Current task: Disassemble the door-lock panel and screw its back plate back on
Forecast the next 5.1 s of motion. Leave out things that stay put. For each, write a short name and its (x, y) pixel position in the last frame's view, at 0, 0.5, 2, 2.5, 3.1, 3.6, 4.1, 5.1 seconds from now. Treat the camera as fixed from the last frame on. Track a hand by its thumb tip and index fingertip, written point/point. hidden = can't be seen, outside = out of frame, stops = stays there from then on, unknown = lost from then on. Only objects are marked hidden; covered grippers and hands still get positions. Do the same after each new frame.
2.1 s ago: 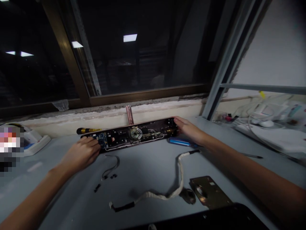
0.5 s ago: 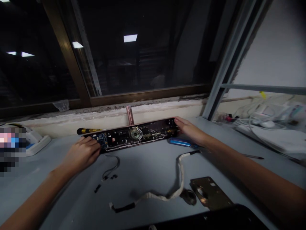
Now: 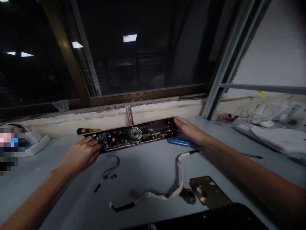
left hand: (99, 149)/(97, 152) (100, 149)/(97, 152) (99, 148)/(98, 150) (96, 146)/(97, 149) (99, 148)/(100, 150) (97, 147)/(98, 147) (96, 146)/(95, 141) (97, 145)/(93, 131)

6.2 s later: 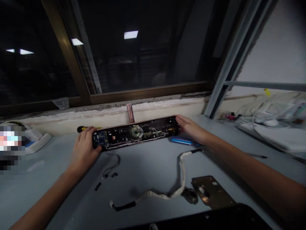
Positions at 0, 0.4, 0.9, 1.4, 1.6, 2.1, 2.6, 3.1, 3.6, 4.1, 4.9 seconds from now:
short thin gray cable: (116, 165) (116, 165) (116, 165) (116, 165) (116, 165) (116, 165) (116, 165) (115, 162) (109, 157) (106, 153) (113, 139)
left hand: (97, 143)/(96, 129) (98, 144)/(96, 128) (98, 145)/(97, 128) (96, 144)/(96, 129) (98, 143)/(96, 129) (98, 143)/(96, 129) (94, 139)/(94, 127) (110, 163)/(111, 169) (107, 155)/(102, 167) (105, 153)/(107, 158) (110, 140)/(112, 141)

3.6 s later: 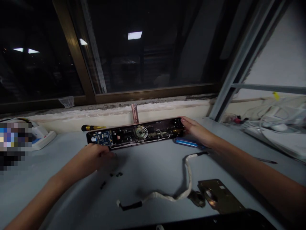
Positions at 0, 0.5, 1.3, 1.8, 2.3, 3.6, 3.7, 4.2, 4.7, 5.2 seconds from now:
short thin gray cable: (114, 157) (111, 152) (117, 138) (118, 138) (117, 138) hidden hidden hidden hidden (115, 145)
left hand: (112, 154)/(107, 165) (110, 152)/(111, 157) (115, 140)/(116, 140) (116, 139)/(116, 140) (117, 137)/(115, 140) (116, 137)/(110, 136) (116, 136)/(111, 135) (118, 137)/(114, 135) (117, 140)/(117, 137) (115, 139)/(112, 138)

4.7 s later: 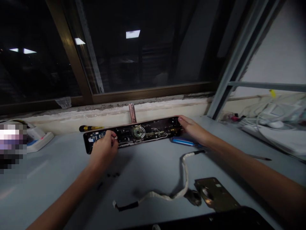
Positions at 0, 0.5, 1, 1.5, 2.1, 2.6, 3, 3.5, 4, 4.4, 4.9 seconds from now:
left hand: (114, 140)/(115, 137) (112, 140)/(109, 139) (115, 138)/(110, 138) (114, 136)/(115, 133) (113, 136)/(115, 134) (114, 134)/(112, 133) (111, 132)/(112, 133) (116, 134)/(118, 130) (117, 134)/(116, 135) (116, 134)/(115, 135) (110, 132)/(112, 134)

